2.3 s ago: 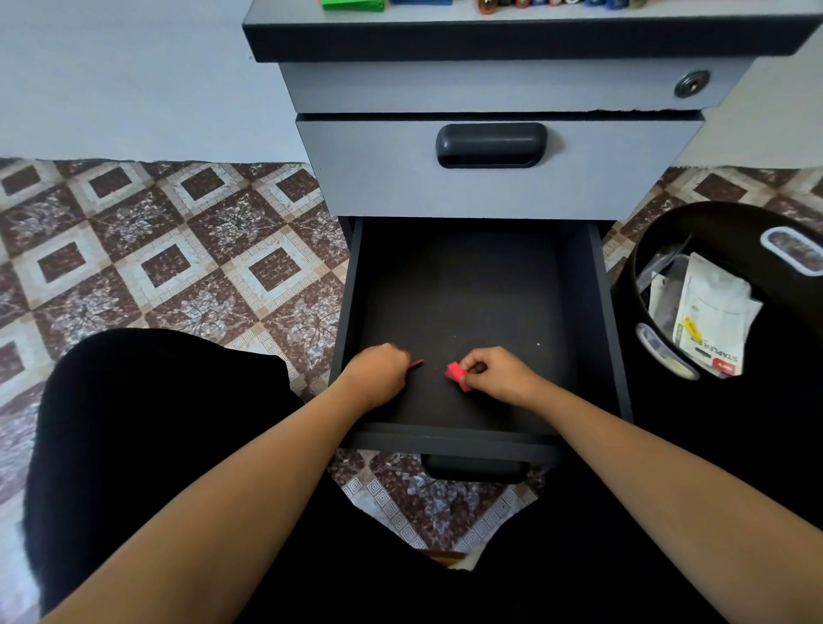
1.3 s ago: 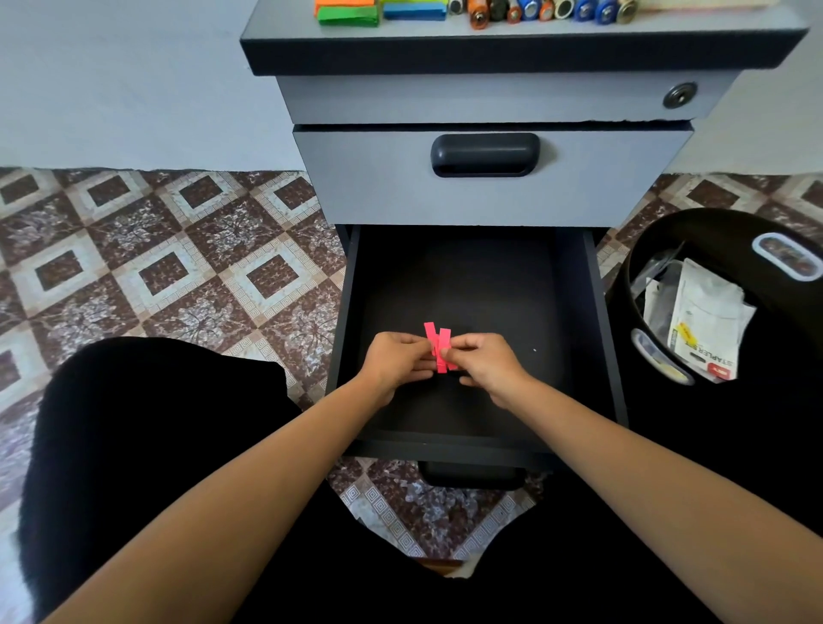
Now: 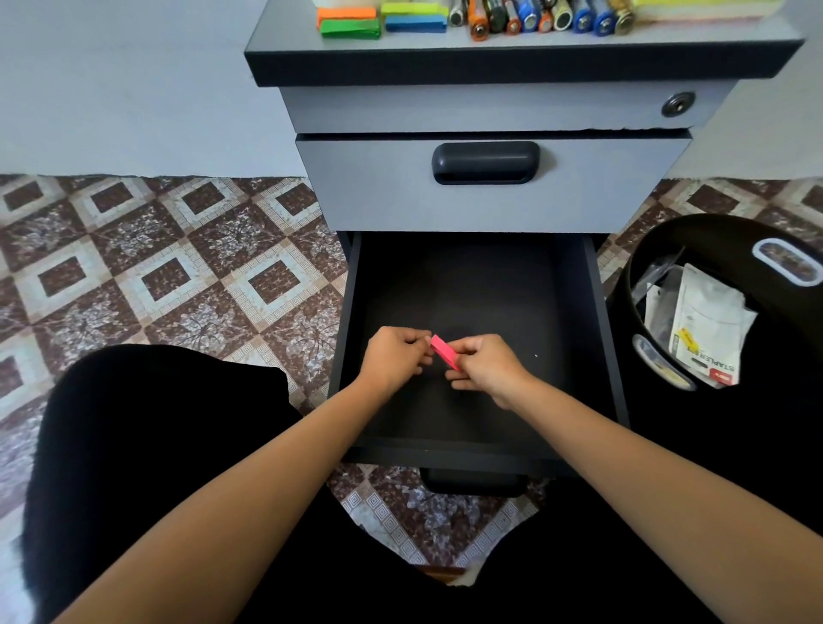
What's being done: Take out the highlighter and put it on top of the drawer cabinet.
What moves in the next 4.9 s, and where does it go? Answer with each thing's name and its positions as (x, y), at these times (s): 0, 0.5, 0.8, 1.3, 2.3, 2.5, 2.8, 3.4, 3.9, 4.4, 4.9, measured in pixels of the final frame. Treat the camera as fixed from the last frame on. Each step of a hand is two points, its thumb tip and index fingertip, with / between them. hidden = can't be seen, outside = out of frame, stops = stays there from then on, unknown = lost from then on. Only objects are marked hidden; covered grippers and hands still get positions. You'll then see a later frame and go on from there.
pink highlighter tab strips: (444, 351) (449, 353) (451, 353) (444, 344) (444, 349) (439, 343) (439, 330) (399, 189) (320, 16) (293, 27) (295, 37)
left hand: (423, 337)/(429, 334) (437, 346)/(439, 340) (437, 351)/(440, 344) (425, 338)/(426, 336) (434, 351)/(434, 343) (432, 342)/(432, 331) (434, 329)/(435, 317) (390, 194)/(395, 180) (306, 26)/(309, 8) (261, 18)/(274, 18) (266, 26)/(278, 29)
right hand: (455, 358)/(440, 351) (448, 352)/(437, 351) (462, 352)/(452, 335) (445, 349)/(444, 343) (445, 354)/(441, 350) (443, 349)/(433, 330) (443, 336)/(439, 326) (398, 190)/(399, 175) (318, 7)/(333, 5) (284, 20)/(303, 9) (300, 29)/(306, 15)

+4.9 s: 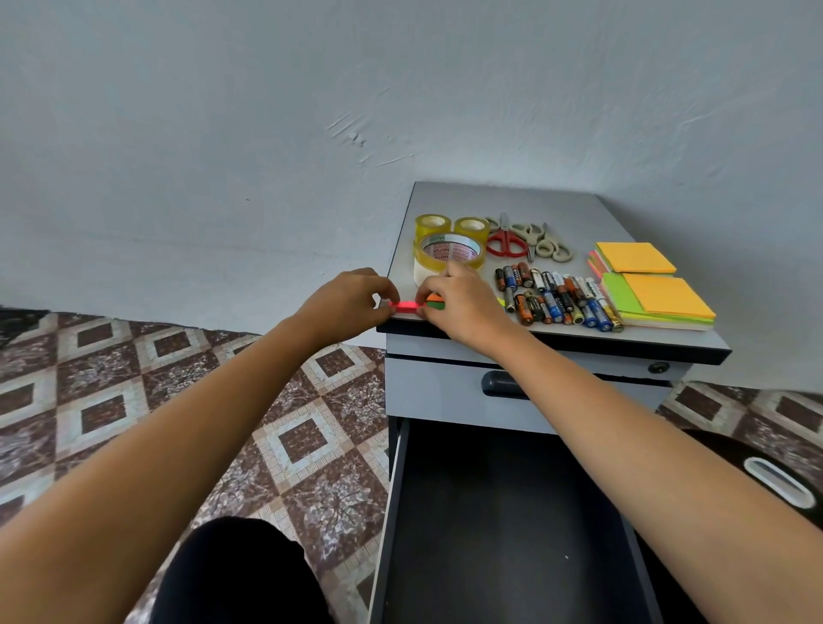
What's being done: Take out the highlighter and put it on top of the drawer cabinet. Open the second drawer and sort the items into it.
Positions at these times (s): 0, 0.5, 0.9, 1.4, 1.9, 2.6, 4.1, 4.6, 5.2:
gray drawer with black interior: (508, 530) (508, 530) (508, 530) (508, 530) (501, 549) (505, 507) (507, 490) (505, 461) (503, 450)
left hand: (393, 303)/(397, 302) (393, 304)/(398, 281) (438, 377)/(442, 343) (505, 591)/(507, 564) outside (499, 599)/(485, 527) (480, 524)/(398, 502) (481, 466)/(407, 451) (473, 445)/(411, 428)
right hand: (414, 307)/(416, 296) (424, 306)/(423, 288) (497, 380)/(490, 344) (533, 618)/(518, 561) outside (536, 603)/(534, 534) (552, 533)/(634, 537) (542, 472)/(615, 477) (539, 446)/(606, 453)

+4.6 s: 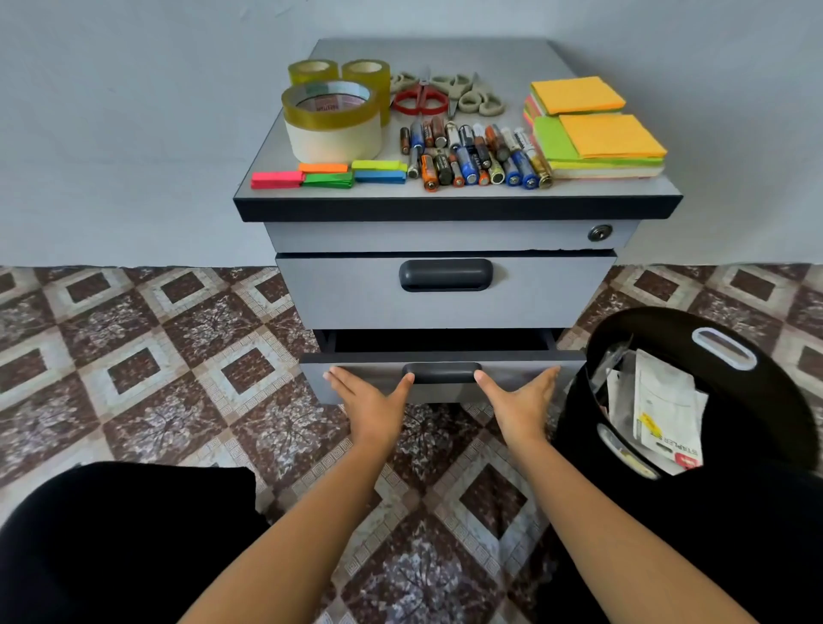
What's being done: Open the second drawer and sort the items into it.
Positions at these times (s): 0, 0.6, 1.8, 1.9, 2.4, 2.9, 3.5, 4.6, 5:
gray drawer with cardboard dividers: (445, 292) (445, 292) (447, 310) (446, 312) (443, 307) (446, 319) (450, 373) (449, 387) (452, 382)
left hand: (411, 372)/(331, 366) (404, 350)/(336, 342) (427, 299)/(438, 304) (426, 300)/(441, 312) (404, 285)/(384, 271) (386, 311)/(377, 310) (383, 476)/(365, 469) (377, 546)/(361, 531) (373, 513)/(366, 481)
right hand: (478, 369)/(557, 364) (477, 343)/(549, 342) (486, 295)/(478, 300) (495, 296)/(484, 304) (478, 266)/(488, 259) (486, 303)/(484, 296) (510, 458)/(502, 454) (518, 516)/(518, 521) (510, 488)/(509, 491)

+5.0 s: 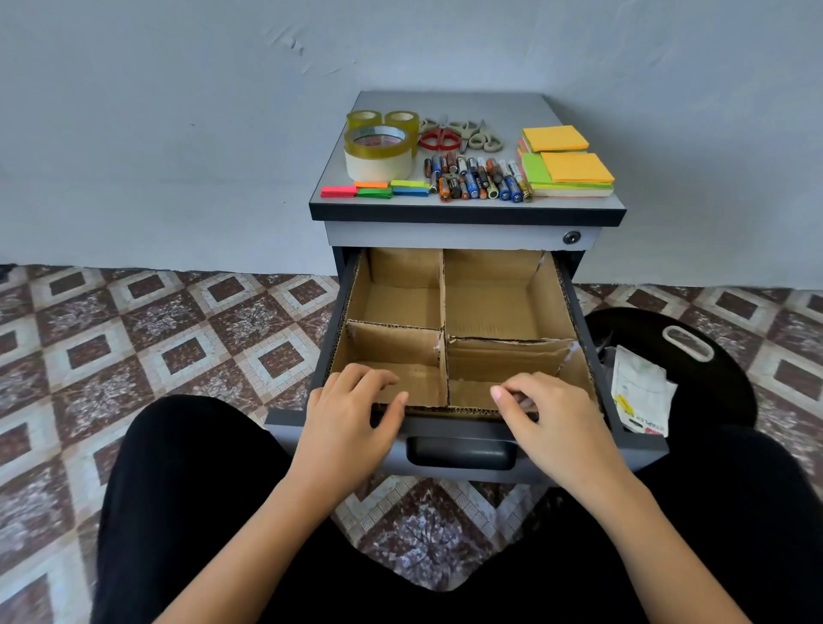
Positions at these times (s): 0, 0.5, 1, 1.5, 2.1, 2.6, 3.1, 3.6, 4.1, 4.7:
small yellowish tape roll: (364, 117) (364, 117) (364, 117) (365, 115) (347, 93) (370, 159) (414, 287) (425, 293) (423, 285) hidden
small yellowish tape roll: (401, 118) (401, 118) (401, 118) (401, 123) (415, 95) (455, 157) (470, 293) (467, 297) (469, 296) (385, 284)
left hand: (404, 394)/(397, 388) (390, 229)/(385, 214) (354, 117)/(337, 103) (365, 131)/(370, 107) (353, 109)/(344, 88) (390, 187)/(373, 152) (422, 302)/(409, 273) (429, 303)/(416, 279) (429, 301)/(408, 269) (359, 291)/(340, 268)
right hand: (493, 386)/(493, 396) (441, 233)/(438, 234) (409, 117)/(415, 99) (406, 139)/(393, 102) (407, 111)/(411, 74) (435, 178)/(454, 132) (451, 306)/(481, 274) (447, 310)/(478, 284) (450, 307)/(480, 278) (374, 298)/(382, 263)

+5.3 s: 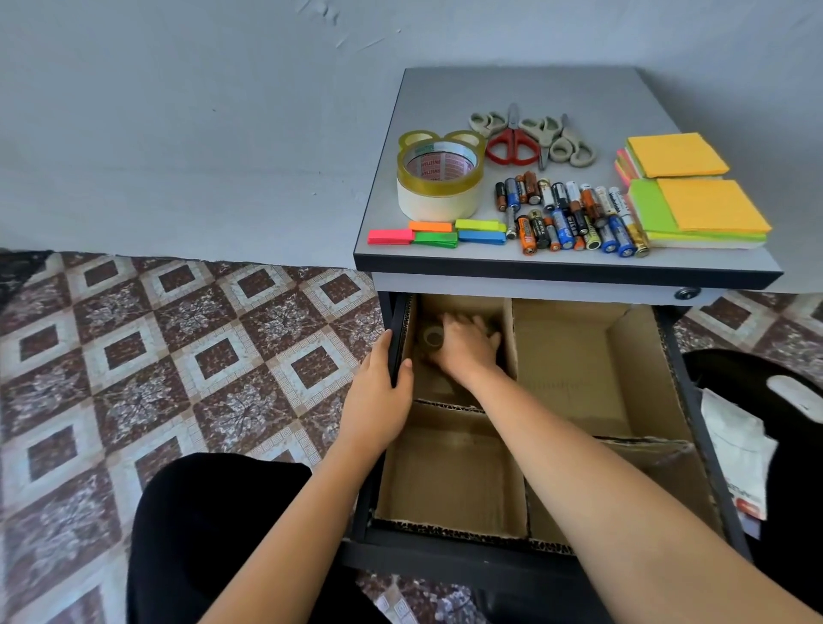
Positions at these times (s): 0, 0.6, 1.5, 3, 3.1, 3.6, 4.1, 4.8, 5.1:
small yellowish tape roll: (417, 138) (417, 138) (417, 138) (397, 103) (395, 99) (467, 284) (480, 344) (485, 335) (483, 332)
small yellowish tape roll: (464, 139) (464, 139) (464, 139) (504, 100) (516, 96) (549, 263) (565, 374) (555, 374) (556, 374)
left hand: (408, 356)/(387, 322) (408, 356)/(387, 322) (380, 180)/(370, 144) (403, 128)/(385, 91) (404, 128)/(382, 77) (478, 315)/(463, 249) (488, 366)/(471, 322) (482, 343)/(462, 327) (482, 344)/(463, 324)
right hand: (427, 349)/(441, 311) (431, 343)/(447, 318) (490, 199)/(501, 147) (495, 132)/(509, 83) (504, 129)/(522, 72) (526, 293)/(553, 215) (545, 396)/(581, 352) (536, 396)/(573, 356) (537, 394)/(574, 355)

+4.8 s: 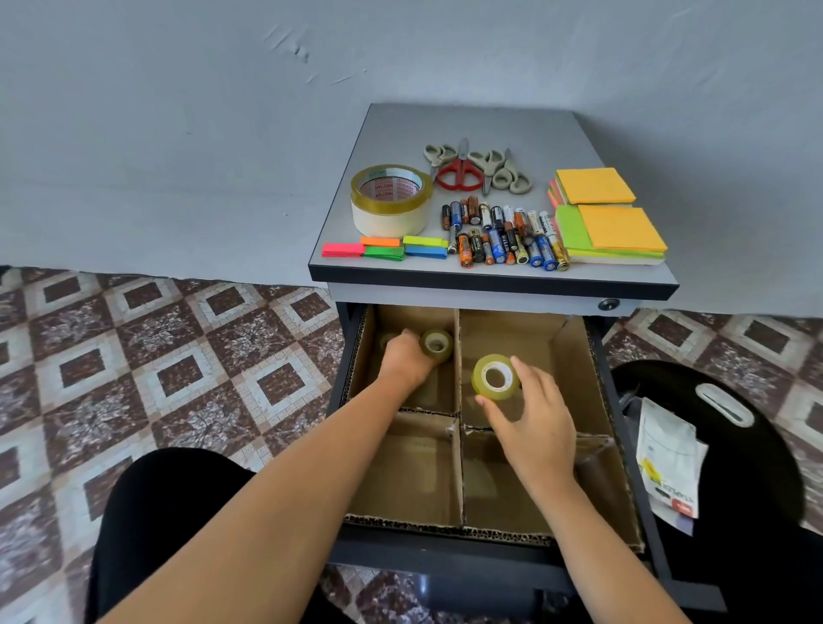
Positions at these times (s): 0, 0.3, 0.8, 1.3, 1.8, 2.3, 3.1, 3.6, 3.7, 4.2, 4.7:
small yellowish tape roll: (495, 377) (495, 377) (497, 376) (400, 338) (389, 341) stops
left hand: (434, 352)/(417, 338) (434, 353)/(419, 335) (414, 358)/(409, 332) (363, 366)/(344, 333) (363, 365)/(343, 330) (363, 366)/(343, 330) (354, 358)/(338, 324) (321, 192)/(324, 171) (329, 173)/(334, 158) (359, 192)/(359, 169) (369, 192)/(372, 165)
right hand: (478, 398)/(511, 361) (479, 396)/(512, 359) (478, 396)/(512, 358) (390, 353)/(405, 309) (382, 351)/(400, 321) (389, 354)/(402, 315) (393, 349)/(399, 310) (435, 211)/(438, 169) (439, 187)/(440, 146) (429, 190)/(427, 148) (416, 188)/(405, 158)

